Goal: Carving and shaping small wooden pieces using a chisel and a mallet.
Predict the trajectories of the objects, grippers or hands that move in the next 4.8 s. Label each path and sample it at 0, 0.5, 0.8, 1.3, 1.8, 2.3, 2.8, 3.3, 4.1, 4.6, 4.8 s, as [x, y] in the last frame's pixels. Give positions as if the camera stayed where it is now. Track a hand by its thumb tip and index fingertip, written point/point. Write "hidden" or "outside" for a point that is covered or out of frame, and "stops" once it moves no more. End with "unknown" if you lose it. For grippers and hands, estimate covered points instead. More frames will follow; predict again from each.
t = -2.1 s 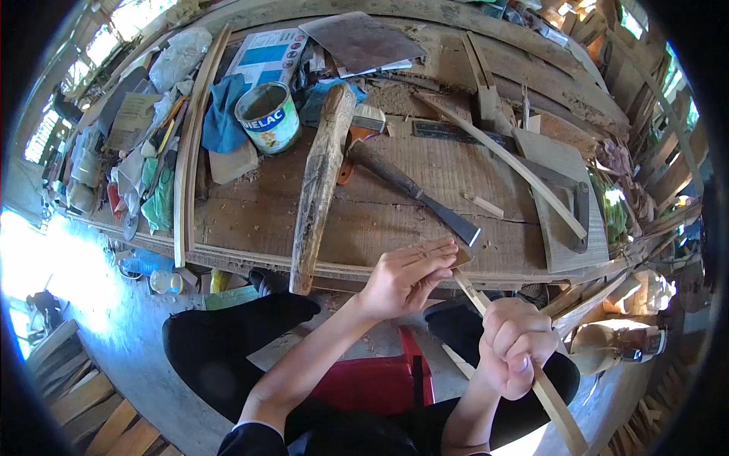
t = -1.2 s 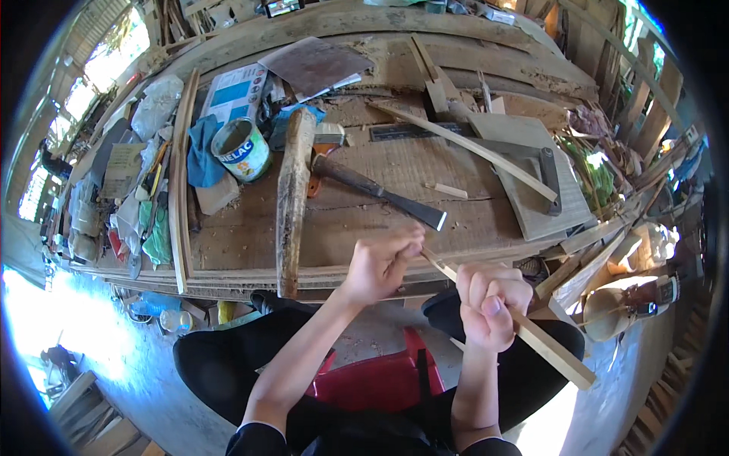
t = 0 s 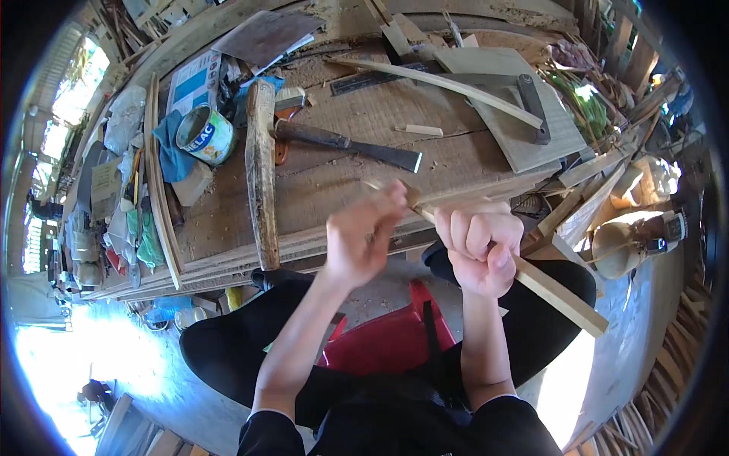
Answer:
tapered wooden stick: [484, 245] [470, 264] [476, 264] [471, 270] [462, 272] [464, 276] [466, 272] [453, 280] [445, 288] [478, 274] [484, 264]
small sandpaper piece: [409, 196] [416, 211] [385, 190] [389, 190] [373, 184] [390, 203] [385, 192] [395, 204] [375, 184] [382, 191] [385, 193]
left hand: [387, 208]/[394, 200] [387, 210]/[395, 202] [378, 208]/[386, 199] [391, 219]/[395, 210] [381, 206]/[383, 197] [390, 219]/[395, 212] [381, 211]/[384, 203] [374, 206]/[379, 200] [376, 199]/[382, 194] [380, 211]/[386, 206] [369, 206]/[372, 200]
right hand: [505, 255]/[480, 257] [474, 289]/[464, 275] [473, 283]/[466, 270] [462, 297]/[462, 279] [456, 297]/[458, 279] [433, 295]/[447, 284] [440, 289]/[454, 282] [439, 299]/[447, 283] [420, 306]/[437, 287] [485, 295]/[459, 274] [507, 280]/[464, 262]

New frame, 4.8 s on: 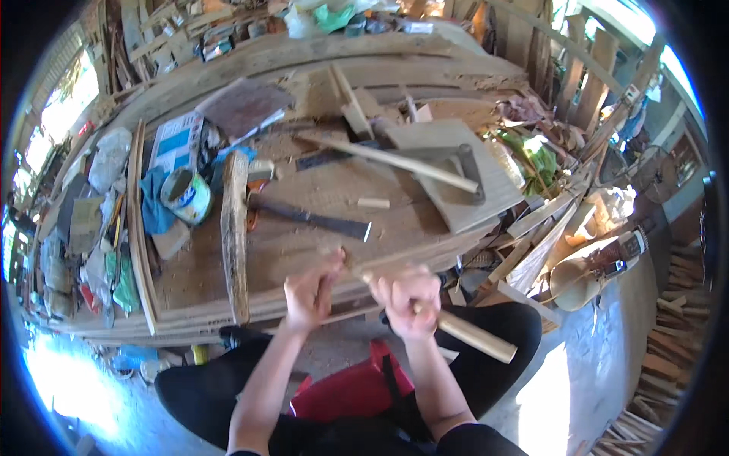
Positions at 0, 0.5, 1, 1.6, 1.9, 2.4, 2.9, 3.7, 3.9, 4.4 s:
tapered wooden stick: [421, 308] [422, 302] [415, 310] [387, 331] [390, 326] [398, 320] [401, 321] [411, 298] [402, 299] [402, 298]
small sandpaper piece: [343, 258] [357, 261] [364, 269] [337, 264] [329, 260] [340, 257] [328, 256] [284, 247] stops
left hand: [331, 270]/[334, 264] [340, 269]/[343, 261] [340, 273]/[347, 268] [331, 275]/[335, 270] [343, 271]/[345, 265] [348, 266]/[352, 265] [341, 269]/[342, 266] [356, 393]/[354, 373] [374, 441]/[377, 427] [373, 440]/[382, 427]
right hand: [436, 315]/[409, 310] [405, 326]/[419, 305] [376, 340]/[413, 317] [351, 356]/[391, 330] [359, 348]/[391, 325] [370, 336]/[400, 322] [366, 337]/[399, 321] [393, 307]/[416, 306] stops

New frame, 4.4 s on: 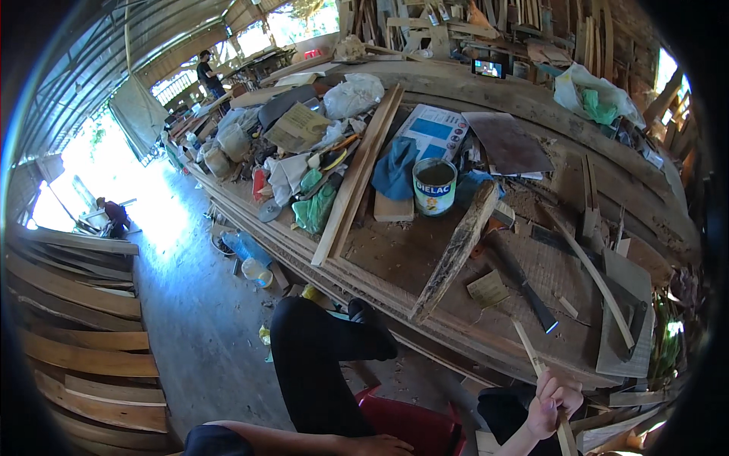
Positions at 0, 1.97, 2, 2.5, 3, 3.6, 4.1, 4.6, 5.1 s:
tapered wooden stick: [554, 393] [533, 407] [533, 407] [525, 418] [515, 419] [515, 406] [514, 394] [424, 393] [519, 423]
left hand: outside [467, 413]/[459, 424] [466, 414]/[459, 425] [466, 411]/[465, 425] [459, 413]/[455, 424] [467, 402]/[473, 395] [451, 398]/[451, 391] [420, 366]/[425, 359] [437, 397]/[445, 389]
right hand: [546, 398]/[547, 407] [550, 424]/[536, 418] [553, 424]/[536, 419] [532, 445]/[524, 430] [518, 449]/[516, 429] [521, 423]/[520, 416] [485, 422]/[494, 407] [389, 417]/[427, 413] [500, 444]/[506, 427]

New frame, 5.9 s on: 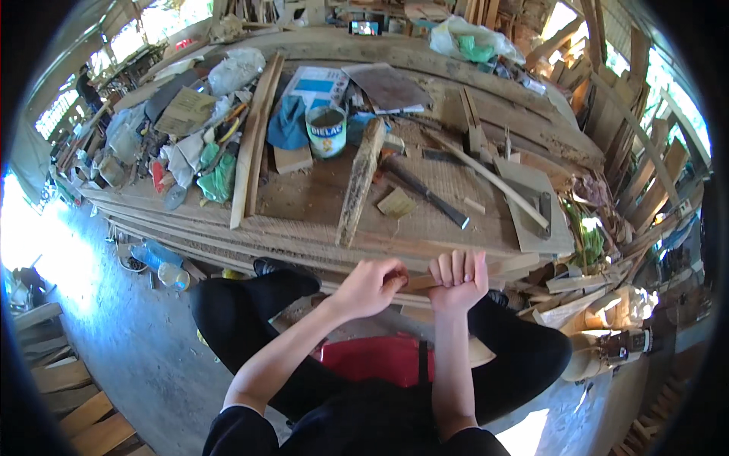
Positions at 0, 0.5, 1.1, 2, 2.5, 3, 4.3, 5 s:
tapered wooden stick: [433, 280] [379, 177] [418, 229] stops
wide chisel with dark handle: [427, 193] [427, 196] [546, 198] [453, 161] [443, 161] [441, 161] stops
rough wooden club mallet: [360, 182] [360, 182] [360, 182] [360, 182] [355, 182] [338, 59] [309, 105] [369, 120]
left hand: [399, 275]/[399, 272] [351, 233]/[348, 229] [407, 249]/[403, 240] [384, 240]/[376, 237] [360, 202]/[338, 188] [336, 156]/[326, 122] [300, 105]/[320, 99] [322, 151]/[307, 138]
right hand: [486, 248]/[471, 275] [409, 196]/[422, 180] [557, 180]/[547, 187] [428, 157]/[441, 170] [414, 164]/[415, 166] [412, 162]/[418, 168] [403, 162]/[403, 163] [408, 167]/[411, 169]

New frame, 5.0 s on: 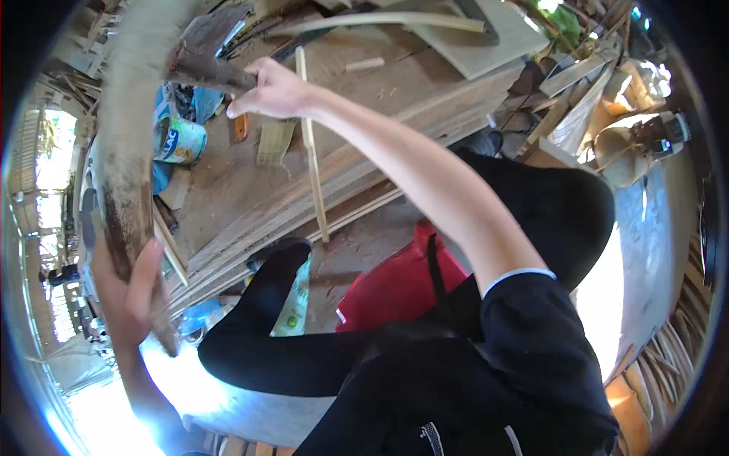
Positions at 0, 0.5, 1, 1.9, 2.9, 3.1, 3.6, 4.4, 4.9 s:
tapered wooden stick: [310, 148] [310, 148] [309, 146] [304, 145] [296, 168] [316, 157] [306, 134] [306, 135] [305, 153]
wide chisel with dark handle: [251, 83] [249, 88] [269, 82] [265, 87] [360, 126] [400, 86] [289, 44] [276, 54] [268, 56]
rough wooden club mallet: [125, 160] [219, 170] [227, 163] [227, 163] [227, 163] [227, 163] [227, 163] [227, 163] [229, 145]
left hand: [107, 262]/[112, 236] [227, 189]/[210, 193] [317, 176]/[311, 180] [327, 175]/[320, 183] [340, 182]/[340, 200] [342, 178]/[336, 181] [323, 149]/[316, 155] [319, 153]/[311, 160] [230, 154]/[201, 155]
right hand: [228, 116]/[239, 110] [229, 117]/[239, 112] [244, 112]/[258, 102] [262, 137]/[273, 118] [324, 170]/[362, 142] [357, 116]/[395, 99] [255, 59]/[278, 61] [246, 73]/[267, 72] [244, 79]/[252, 78]

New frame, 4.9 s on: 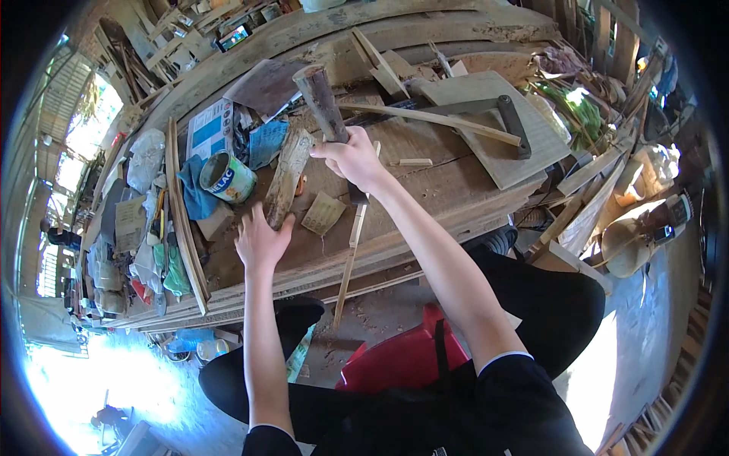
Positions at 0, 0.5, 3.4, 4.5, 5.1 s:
tapered wooden stick: [355, 234] [355, 234] [355, 234] [355, 234] [302, 249]
wide chisel with dark handle: [338, 137] [338, 141] [329, 138] [339, 190] [168, 278]
rough wooden club mallet: [279, 203] [107, 142] hidden hidden [279, 209]
left hand: [278, 211]/[252, 203] [127, 165]/[137, 164] unknown
right hand: [314, 152]/[320, 153] [312, 158]/[320, 158] [309, 153]/[315, 154] [312, 203]/[319, 203] [296, 285]/[308, 266]

